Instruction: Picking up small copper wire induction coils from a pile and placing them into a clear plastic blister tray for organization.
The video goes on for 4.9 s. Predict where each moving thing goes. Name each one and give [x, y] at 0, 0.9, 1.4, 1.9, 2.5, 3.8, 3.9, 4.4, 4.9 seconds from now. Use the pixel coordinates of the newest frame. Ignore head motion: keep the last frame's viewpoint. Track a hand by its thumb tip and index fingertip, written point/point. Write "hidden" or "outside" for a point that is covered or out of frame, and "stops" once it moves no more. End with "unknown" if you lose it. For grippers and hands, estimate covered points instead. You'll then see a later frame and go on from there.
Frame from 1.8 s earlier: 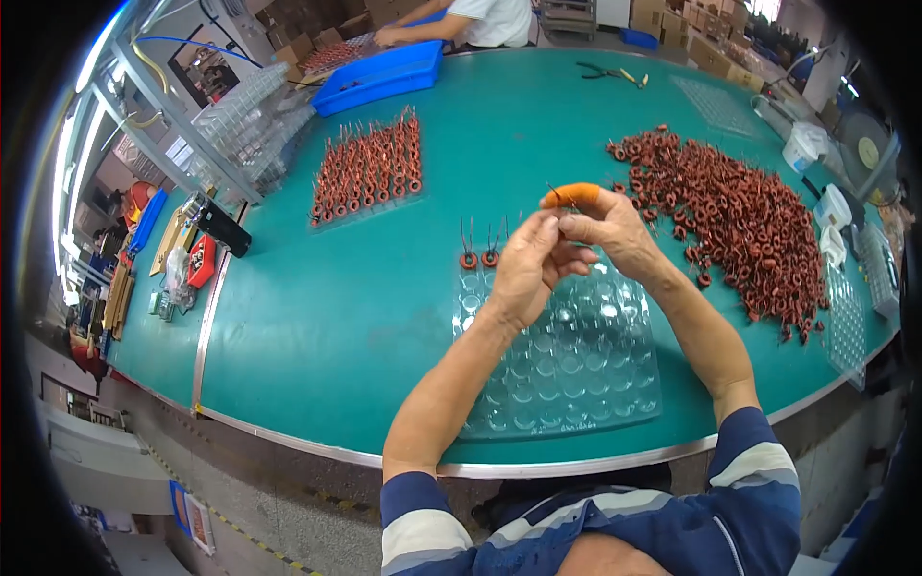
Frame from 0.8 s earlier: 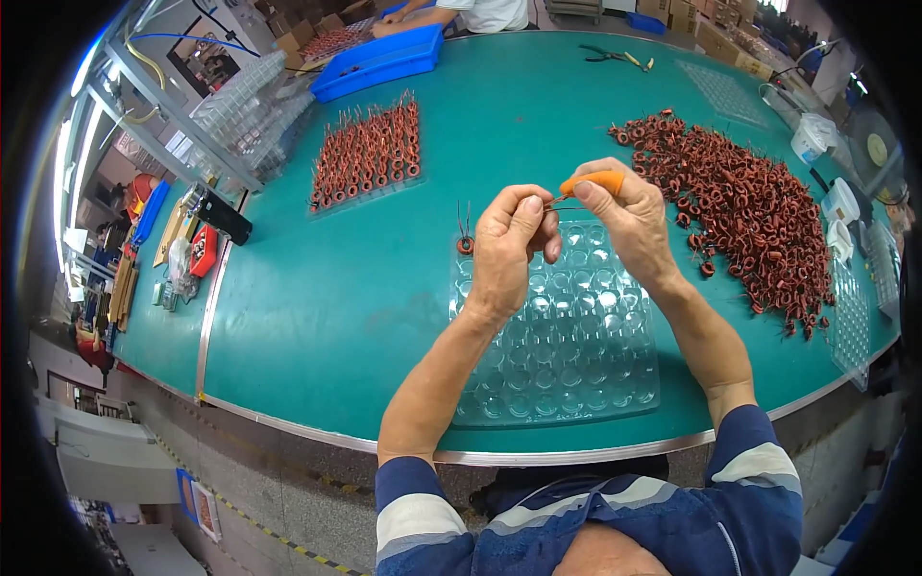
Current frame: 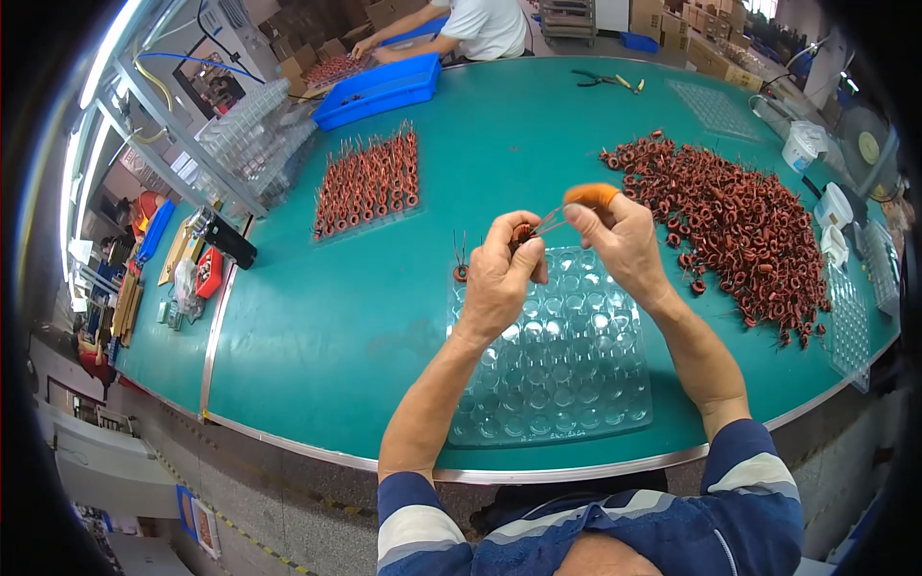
copper wire ring coil: [523, 233] [541, 258] [492, 226] [533, 256] [535, 250] [534, 245] [533, 245] [541, 257] [540, 260]
left hand: [534, 237]/[532, 221] [554, 251]/[557, 241] [503, 223]/[515, 219] [536, 275]/[530, 248] [536, 264]/[535, 251] [543, 257]/[532, 230] [542, 257]/[531, 230] [544, 265]/[540, 242] [556, 268]/[536, 239]
right hand: [570, 207]/[571, 203] [599, 192]/[597, 204] [572, 200]/[567, 208] [547, 233]/[547, 251] [546, 230]/[551, 241] [552, 221]/[553, 232] [554, 221]/[554, 233] [555, 235]/[560, 244] [552, 240]/[555, 239]

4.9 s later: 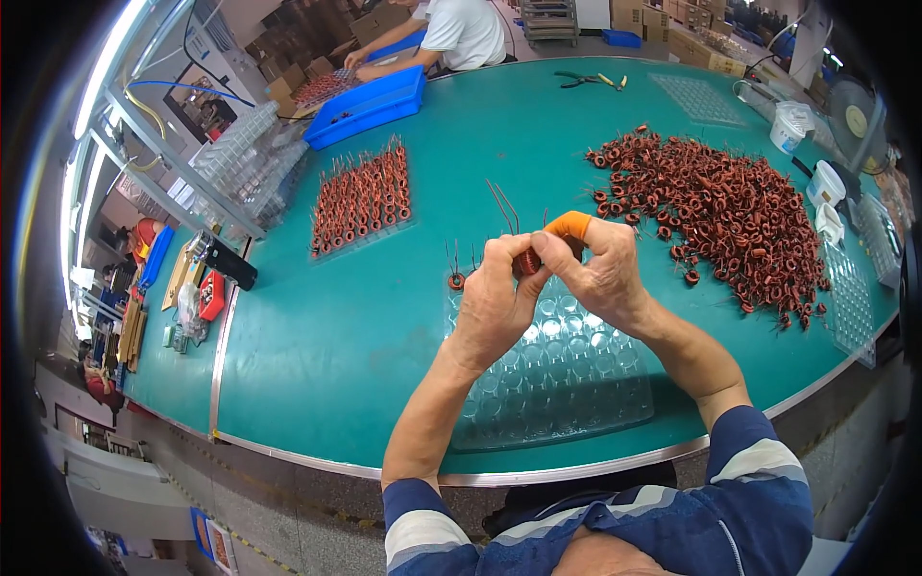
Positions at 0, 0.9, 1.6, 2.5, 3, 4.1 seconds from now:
copper wire ring coil: [527, 261] [511, 252] [502, 246] [486, 290] [486, 290] hidden
copper wire ring coil: hidden hidden hidden hidden [627, 212] [531, 239]
left hand: [548, 268]/[526, 241] [526, 248]/[535, 228] [503, 233]/[522, 235] [380, 223]/[379, 207] [374, 227]/[383, 213] [506, 224]/[533, 214]
right hand: [541, 240]/[544, 239] [539, 237]/[539, 196] [542, 238]/[545, 194] [546, 215]/[539, 185] [622, 219]/[625, 206] [533, 244]/[533, 201]

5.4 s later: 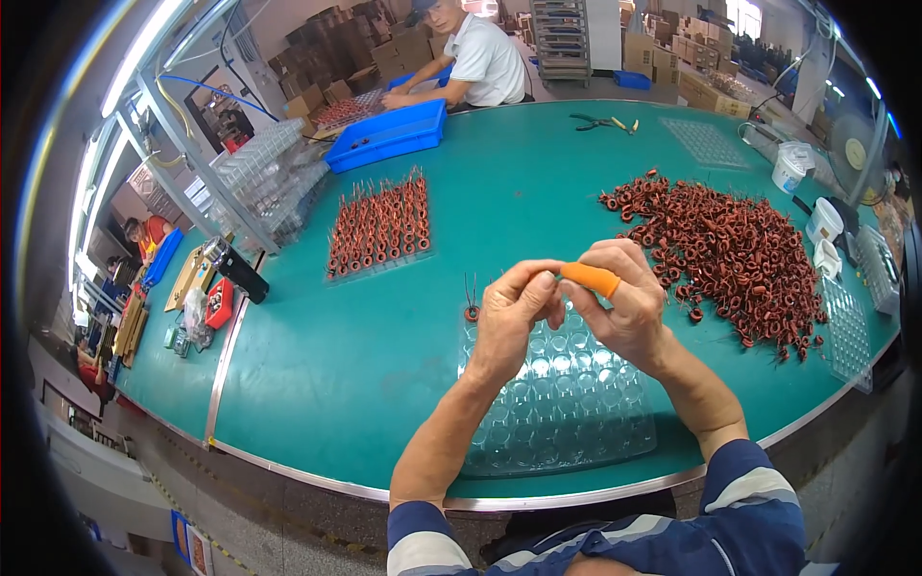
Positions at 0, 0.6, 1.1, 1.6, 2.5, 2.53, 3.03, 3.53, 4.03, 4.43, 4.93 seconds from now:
left hand: [550, 276]/[565, 269] [533, 273]/[546, 274] [555, 288]/[555, 265] [552, 286]/[573, 286] [546, 279]/[570, 284] [548, 282]/[571, 287] [549, 281]/[541, 265] [567, 305]/[560, 282] [565, 305]/[556, 287] [551, 284]/[553, 265] [569, 281]/[576, 277]
right hand: [569, 288]/[577, 277] [570, 261]/[566, 252] [591, 259]/[579, 276] [584, 262]/[581, 263] [581, 270]/[568, 267] [583, 269]/[570, 271] [573, 263]/[563, 276] [571, 265]/[573, 285] [572, 276]/[582, 285] [575, 260]/[577, 272] [584, 273]/[583, 257]

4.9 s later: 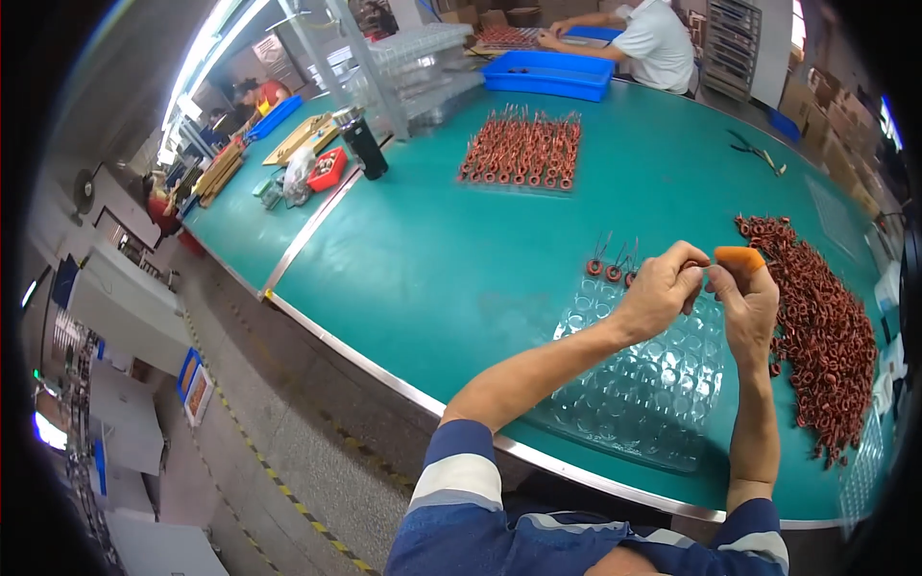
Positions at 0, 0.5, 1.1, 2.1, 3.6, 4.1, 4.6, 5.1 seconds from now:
copper wire ring coil: [694, 269] [680, 258] [660, 286] [660, 286] [660, 286] hidden hidden hidden
copper wire ring coil: hidden hidden hidden [793, 303] [756, 338] [707, 289] [698, 288] [682, 299]
left hand: [698, 267]/[703, 266] [619, 171]/[605, 144] [614, 176]/[608, 157] [724, 299]/[723, 280] [758, 326]/[756, 336] [716, 298]/[724, 283] [703, 299]/[708, 280] [692, 311]/[698, 296]
right hand: [713, 265]/[716, 251] [695, 251]/[694, 241] [732, 282]/[738, 250] [798, 306]/[794, 299] [770, 346]/[773, 348] [745, 302]/[735, 293] [741, 299]/[722, 304] [726, 298]/[721, 286]

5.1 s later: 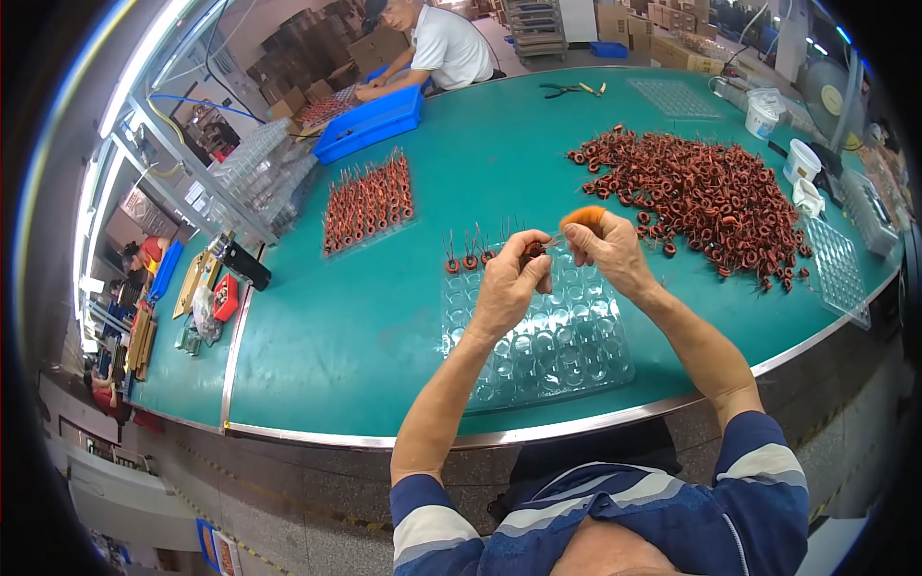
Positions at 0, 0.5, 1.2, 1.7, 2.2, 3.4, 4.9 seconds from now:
copper wire ring coil: [534, 251] [526, 242] [535, 243] [515, 226] [561, 225] [527, 227] [542, 248]
left hand: [546, 254]/[548, 239] [530, 235]/[534, 226] [542, 239]/[532, 220] [524, 221]/[520, 204] [551, 256]/[538, 235] [523, 219]/[531, 207] [431, 283]/[473, 266]
right hand: [571, 227]/[568, 220] [551, 206]/[550, 218] [548, 212]/[552, 214] [556, 192]/[552, 207] [552, 212]/[557, 224] [534, 212]/[527, 188] [555, 237]/[550, 223]

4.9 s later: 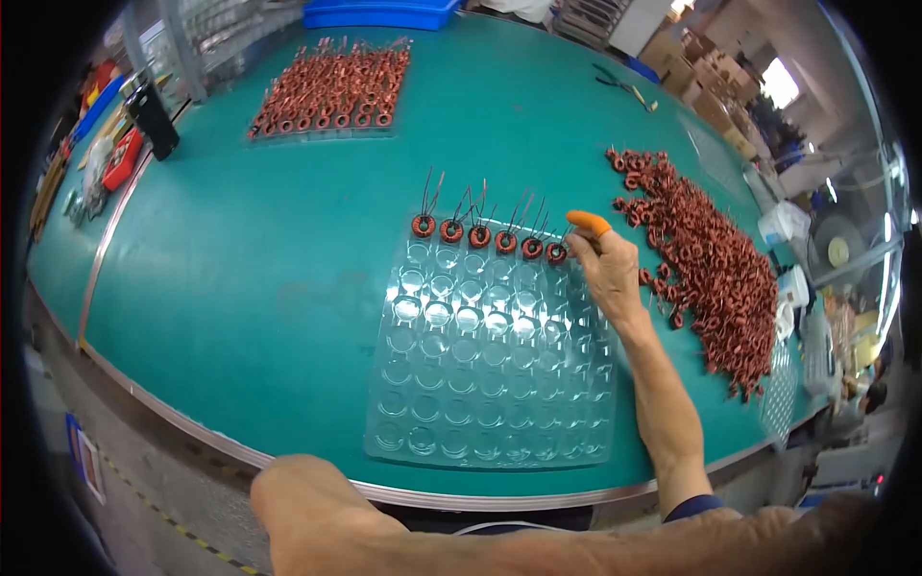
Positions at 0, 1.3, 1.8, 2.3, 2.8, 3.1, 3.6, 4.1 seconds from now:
copper wire ring coil: hidden [645, 263] [699, 254] [632, 280] [630, 320] [656, 316] [653, 293] [645, 268]
left hand: [605, 462]/[682, 400] [786, 472]/[757, 439] [652, 289]/[662, 268] [633, 311]/[663, 259] [650, 337]/[630, 312] [662, 306]/[666, 299] [687, 277]/[681, 293] [654, 286]/[663, 252]
right hand: [569, 234]/[572, 214] [650, 274]/[650, 258] [700, 250]/[700, 232] [662, 283]/[634, 275] [676, 290]/[651, 279] [690, 303]/[694, 282] [730, 307]/[713, 275] [711, 236]/[687, 236]

